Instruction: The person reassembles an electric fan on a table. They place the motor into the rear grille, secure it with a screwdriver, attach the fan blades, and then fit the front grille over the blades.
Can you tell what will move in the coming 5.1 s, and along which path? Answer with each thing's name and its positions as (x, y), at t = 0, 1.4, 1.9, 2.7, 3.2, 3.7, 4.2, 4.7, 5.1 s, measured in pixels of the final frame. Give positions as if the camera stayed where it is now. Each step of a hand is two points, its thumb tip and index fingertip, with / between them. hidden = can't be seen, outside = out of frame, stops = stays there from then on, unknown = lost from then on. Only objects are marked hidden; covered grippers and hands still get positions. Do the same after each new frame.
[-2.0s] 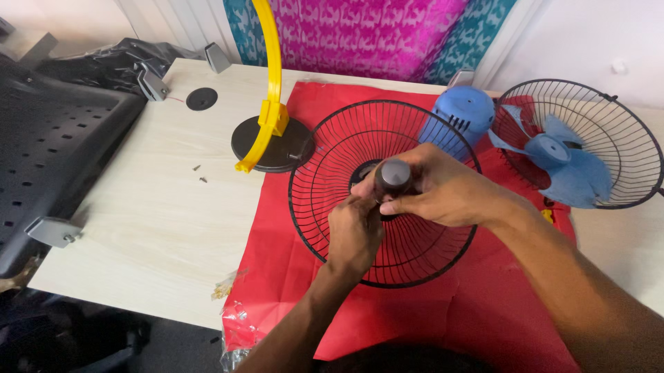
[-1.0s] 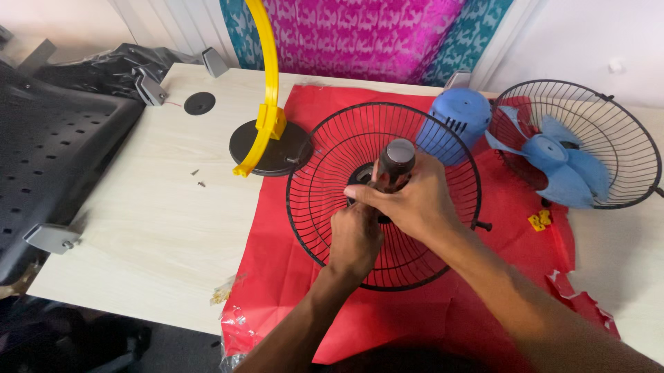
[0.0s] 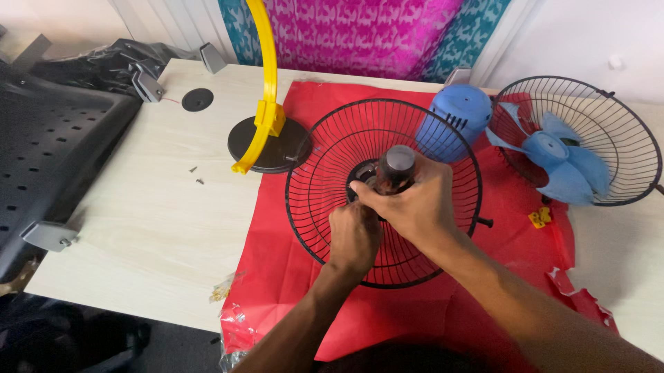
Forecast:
red and black screwdriver: (392, 176) (447, 93) (417, 106) (413, 116) (409, 93) (413, 98) (416, 103) (418, 109) (413, 101)
left hand: (370, 210)/(372, 219) (394, 203)/(370, 178) (389, 199)/(372, 163) (400, 175)/(386, 149) (416, 166)/(391, 146) (390, 155)/(396, 148) (408, 166)/(401, 152) (399, 162)/(399, 153) (401, 161)/(399, 149)
right hand: (357, 183)/(382, 183) (414, 108)/(424, 100) (387, 127)/(398, 111) (385, 136)/(396, 122) (397, 124)/(391, 99) (400, 129)/(397, 114) (402, 134)/(401, 119) (390, 135)/(416, 120) (395, 137)/(395, 123)

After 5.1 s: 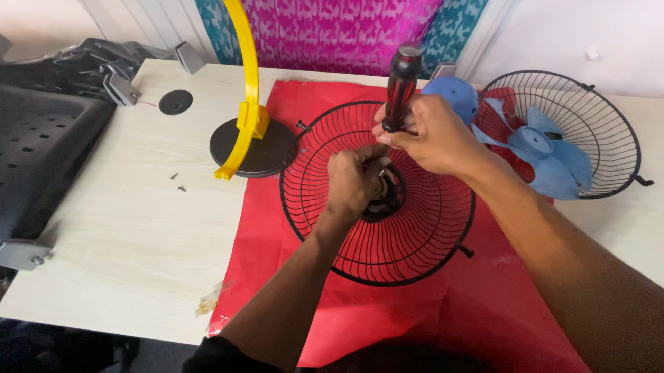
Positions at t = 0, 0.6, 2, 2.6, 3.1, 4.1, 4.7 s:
red and black screwdriver: (398, 99) (393, 105) (405, 96) (389, 111) (406, 101) (406, 110) (421, 120)
right hand: (381, 137)/(381, 122) (371, 134)/(403, 127) (382, 136)/(395, 126) (381, 148)/(377, 112) (383, 140)/(400, 112) (380, 137)/(403, 123) (379, 150)/(390, 129)

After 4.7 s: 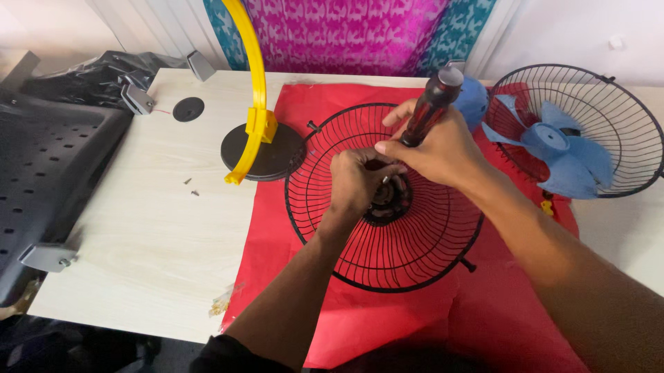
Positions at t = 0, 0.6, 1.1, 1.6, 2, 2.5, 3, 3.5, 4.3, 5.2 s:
red and black screwdriver: (423, 118) (404, 105) (409, 109) (390, 105) (402, 103) (404, 102) (390, 101) (420, 93) (387, 103) (385, 104)
left hand: (401, 168)/(392, 160) (389, 164)/(390, 154) (397, 168)/(390, 159) (389, 161)/(388, 156) (389, 162)/(391, 159) (396, 164)/(386, 156) (385, 160)/(387, 152) (393, 168)/(386, 160) (392, 157)/(389, 149) (393, 162)/(393, 155)
right hand: (381, 150)/(392, 128) (382, 133)/(402, 127) (376, 137)/(401, 135) (373, 139)/(386, 122) (378, 125)/(399, 116) (373, 128)/(378, 121) (372, 128)/(393, 111) (387, 113)/(393, 118) (371, 132)/(392, 124) (374, 136)/(382, 120)

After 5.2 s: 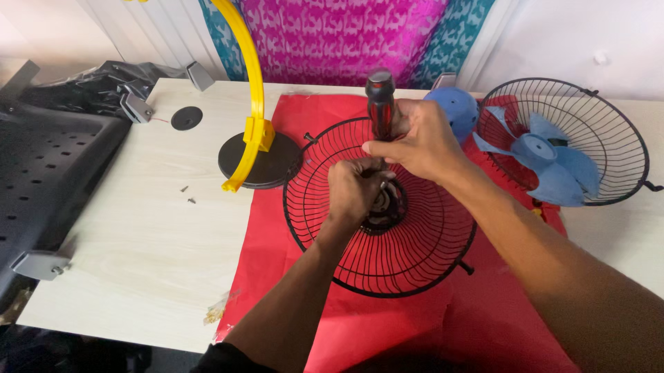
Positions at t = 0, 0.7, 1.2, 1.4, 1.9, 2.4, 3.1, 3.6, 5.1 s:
red and black screwdriver: (381, 116) (395, 110) (394, 114) (394, 124) (430, 105) (488, 142) (502, 159) (470, 111) (379, 191)
left hand: (389, 173)/(389, 165) (387, 172)/(388, 165) (396, 179)/(388, 168) (390, 175)/(390, 170) (368, 184)/(386, 155) (346, 171)/(354, 153) (296, 167)/(288, 157) (321, 191)/(325, 162) (378, 225)/(361, 222)
right hand: (370, 147)/(377, 132) (364, 137)/(391, 143) (386, 152)/(377, 132) (377, 157)/(386, 144) (397, 120)/(413, 115) (474, 151)/(485, 165) (469, 173)/(494, 180) (463, 115)/(447, 135) (355, 220)/(368, 213)

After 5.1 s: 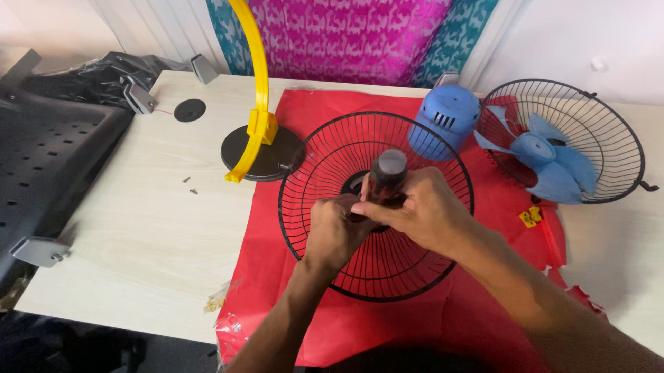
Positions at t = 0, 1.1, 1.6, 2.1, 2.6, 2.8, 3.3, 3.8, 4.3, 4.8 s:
red and black screwdriver: (384, 184) (373, 185) (364, 189) (367, 193) (384, 181) (372, 182) (377, 187) (384, 183) (372, 178) (377, 181)
left hand: (382, 220)/(365, 216) (370, 215)/(365, 224) (365, 217)/(364, 223) (364, 223)/(367, 219) (369, 215)/(374, 213) (370, 214)/(373, 214) (364, 222)/(366, 226) (375, 218)/(376, 208) (369, 210)/(375, 204) (369, 216)/(373, 209)
right hand: (360, 213)/(372, 207) (350, 198)/(374, 197) (353, 225)/(350, 209) (342, 210)/(366, 206) (354, 216)/(358, 191) (369, 216)/(352, 198) (352, 206)/(374, 202) (348, 207)/(363, 193) (362, 212)/(362, 197) (354, 200)/(369, 196)

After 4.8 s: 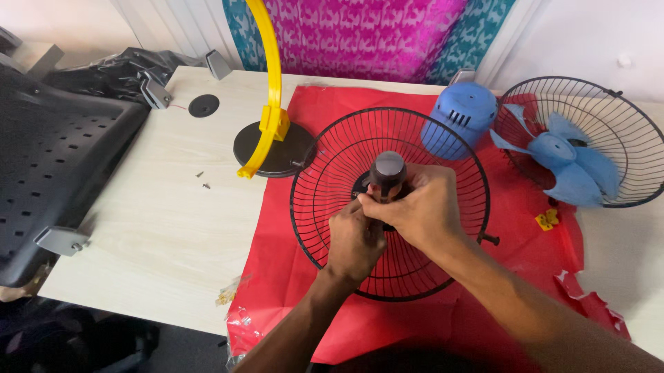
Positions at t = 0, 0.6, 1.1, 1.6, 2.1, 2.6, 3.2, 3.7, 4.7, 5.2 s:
red and black screwdriver: (386, 180) (390, 176) (403, 176) (397, 173) (377, 177) (381, 171) (543, 132) (485, 203) (454, 182) (454, 182)
left hand: (378, 215)/(381, 208) (381, 210)/(386, 212) (377, 215)/(383, 214) (382, 209)/(384, 203) (374, 207)/(384, 198) (379, 209)/(382, 205) (351, 175)/(350, 175) (281, 179)/(276, 171) (297, 178)/(344, 185) (308, 209)/(352, 196)
right hand: (363, 199)/(378, 195) (382, 215)/(368, 197) (368, 196)/(392, 189) (364, 205)/(366, 183) (367, 209)/(363, 191) (364, 198)/(372, 186) (518, 132)/(519, 137) (475, 217)/(482, 218) (477, 174)/(453, 189) (503, 161)/(440, 182)

